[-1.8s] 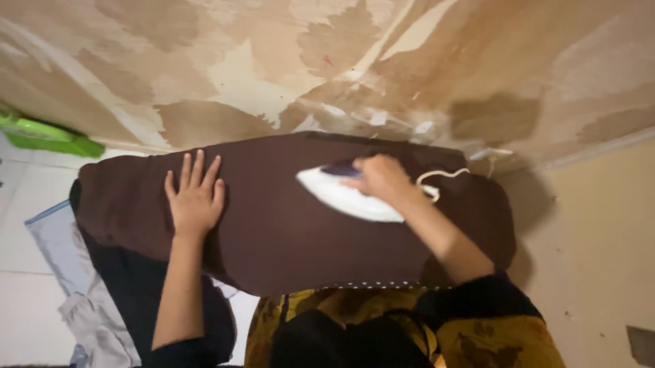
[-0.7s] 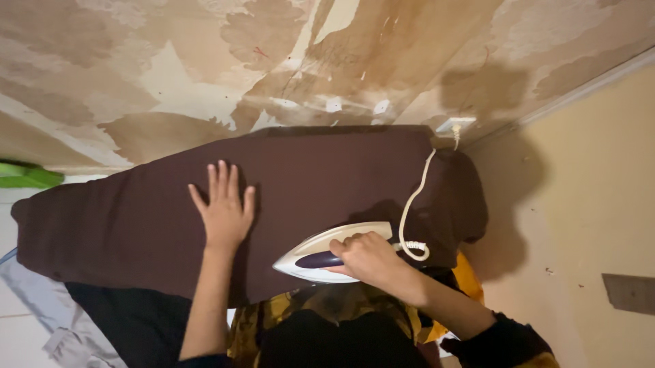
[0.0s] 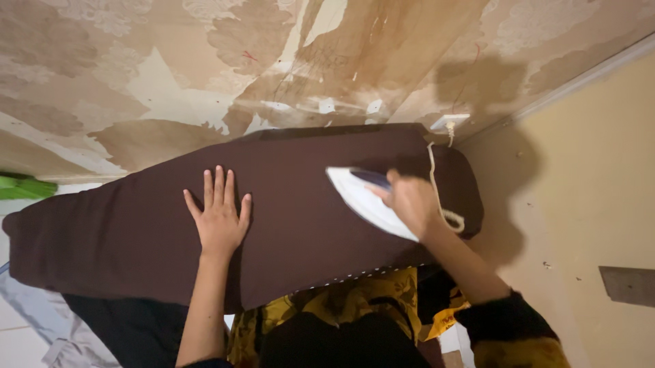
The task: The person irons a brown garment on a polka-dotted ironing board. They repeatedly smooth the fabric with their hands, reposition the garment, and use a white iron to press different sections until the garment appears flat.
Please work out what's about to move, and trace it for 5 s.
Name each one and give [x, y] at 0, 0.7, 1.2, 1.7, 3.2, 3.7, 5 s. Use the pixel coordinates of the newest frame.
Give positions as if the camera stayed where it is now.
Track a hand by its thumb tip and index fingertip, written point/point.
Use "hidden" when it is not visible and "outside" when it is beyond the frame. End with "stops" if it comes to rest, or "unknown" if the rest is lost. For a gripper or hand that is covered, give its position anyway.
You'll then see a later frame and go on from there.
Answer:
white and purple iron: [379, 201] [378, 199] [387, 172] [411, 190] [372, 161] [405, 144] [451, 163]
right hand: [372, 190]/[397, 186] [376, 191]/[399, 181] [382, 157]/[403, 144] [411, 194]/[430, 181] [354, 159]/[372, 143] [391, 143]/[408, 129] [441, 149]/[463, 146]

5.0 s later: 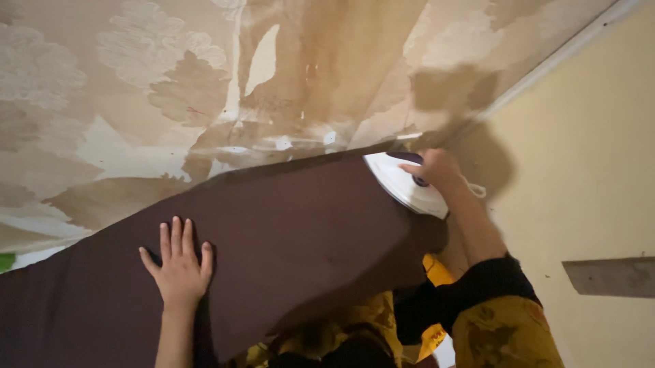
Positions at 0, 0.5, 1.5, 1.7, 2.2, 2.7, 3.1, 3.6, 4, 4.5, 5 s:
white and purple iron: [407, 184] [477, 202] [475, 211] [464, 210] [446, 203] [434, 202] [426, 217] stops
brown garment: [235, 261] [244, 244] [230, 237] [227, 238] [224, 246] [226, 255] [205, 264] [210, 249] [211, 216] [208, 240] [196, 239]
left hand: [206, 244]/[186, 221] [403, 239]/[401, 228] [332, 160]/[345, 152] [305, 162]/[317, 147] [334, 196]/[313, 185] [348, 167]/[350, 153] [370, 169]/[358, 154] [279, 271]/[263, 235] [123, 329]/[110, 307] [144, 341]/[136, 317] [112, 340]/[110, 314]
right hand: [401, 169]/[423, 162] [468, 183]/[486, 180] [465, 192]/[479, 195] [450, 191]/[464, 189] [432, 186]/[450, 187] [423, 185]/[439, 184] [363, 256]/[368, 196] [351, 131]/[342, 132] [403, 70]/[382, 63] [331, 198]/[360, 215] [329, 165]/[335, 166]

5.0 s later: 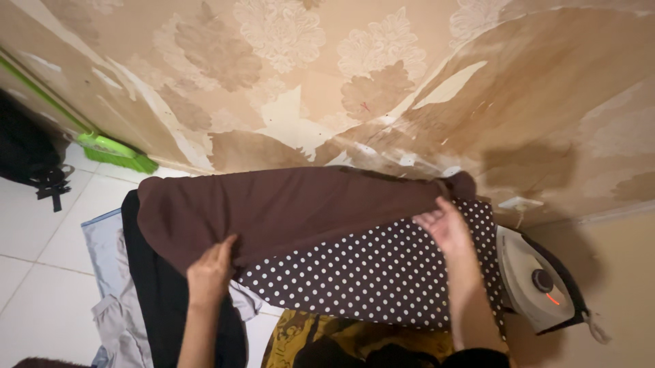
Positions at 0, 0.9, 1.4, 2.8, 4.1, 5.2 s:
white and purple iron: [537, 279] [537, 279] [537, 279] [537, 279] [537, 279] [452, 265]
brown garment: [297, 210] [361, 146] [343, 243] [328, 242] [325, 242] [320, 235]
left hand: [221, 255]/[232, 234] [139, 87]/[147, 85] [188, 260]/[180, 264] [188, 243]/[170, 246] [405, 279]/[403, 244] [400, 271]/[386, 234]
right hand: [437, 199]/[437, 203] [603, 171]/[594, 157] [506, 266]/[521, 261] [496, 273]/[491, 265] [490, 279]/[495, 268] [458, 250]/[465, 232]

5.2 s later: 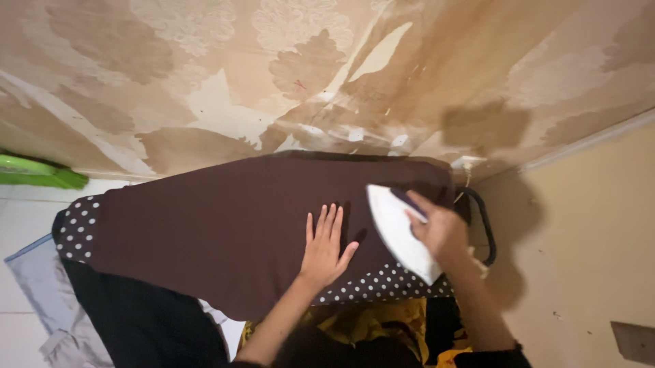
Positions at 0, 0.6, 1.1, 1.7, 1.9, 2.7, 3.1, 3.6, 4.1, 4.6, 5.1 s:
white and purple iron: [403, 231] [375, 191] [353, 250] [387, 236] [355, 251] [280, 219] [357, 220] [311, 209] [247, 179] [341, 172] [290, 174]
left hand: [357, 244]/[338, 209] [328, 238]/[316, 211] [256, 235]/[251, 213] [238, 234]/[246, 215] [212, 243]/[233, 218] [181, 256]/[187, 220] [226, 239]/[221, 220] [297, 283]/[294, 260] [295, 286]/[292, 262] stops
right hand: [410, 213]/[415, 193] [378, 174]/[381, 156] [356, 264]/[345, 249] [391, 250]/[383, 240] [366, 263]/[357, 262] [283, 225]/[277, 208] [367, 216]/[360, 209] [319, 210]/[316, 191] [247, 171]/[247, 152] [341, 160]/[344, 142] [294, 167]/[294, 148]

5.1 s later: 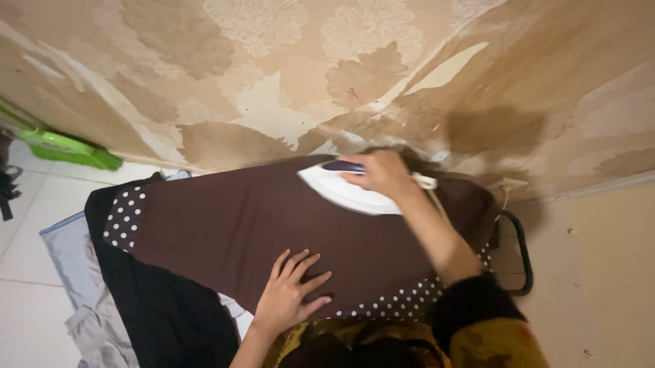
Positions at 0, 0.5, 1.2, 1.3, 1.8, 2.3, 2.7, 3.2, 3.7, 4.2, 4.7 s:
white and purple iron: [350, 187] [364, 193] [416, 248] [404, 269] [459, 215] [439, 287] [542, 271] [557, 276] [553, 275] [547, 269] [566, 281]
brown garment: [305, 235] [305, 235] [305, 235] [305, 235] [305, 235] [305, 235] [305, 235] [318, 231] [317, 232] [321, 234] [330, 238]
left hand: [330, 300]/[327, 275] [330, 299]/[326, 274] [303, 289]/[295, 247] [293, 285]/[288, 245] [296, 277]/[289, 241] [311, 280]/[294, 244] [327, 288]/[336, 274] [354, 289]/[356, 282] [360, 282]/[355, 279] [374, 291]/[361, 280] [380, 290]/[381, 279]
right hand: [342, 178]/[343, 159] [348, 180]/[352, 163] [392, 248]/[385, 229] [379, 275]/[370, 255] [429, 191]/[437, 175] [406, 285]/[396, 264] [509, 254]/[520, 243] [526, 249]/[534, 244] [522, 248]/[529, 241] [519, 241]/[523, 239] [432, 246]/[424, 270]

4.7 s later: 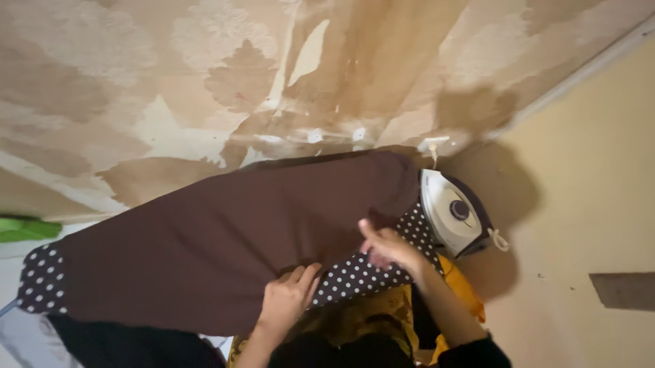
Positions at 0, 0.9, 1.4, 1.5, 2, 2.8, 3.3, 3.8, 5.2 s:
brown garment: [241, 243] [279, 158] [305, 164] [308, 194] [302, 226] [311, 222] [295, 228] [295, 229] [286, 228]
left hand: [317, 277]/[315, 267] [135, 204]/[134, 205] [135, 193]/[140, 204] [160, 230]/[157, 250] [217, 293]/[204, 299] [204, 173]/[196, 182] [192, 255]/[185, 269] [197, 270]/[179, 277] [361, 290]/[357, 255]
right hand: [367, 220]/[372, 245] [402, 114]/[391, 119] [477, 129]/[454, 124] [471, 162]/[450, 161] [387, 235]/[401, 217] [330, 267]/[339, 223] [381, 252]/[381, 245] [392, 263]/[380, 253] [462, 196]/[475, 190]

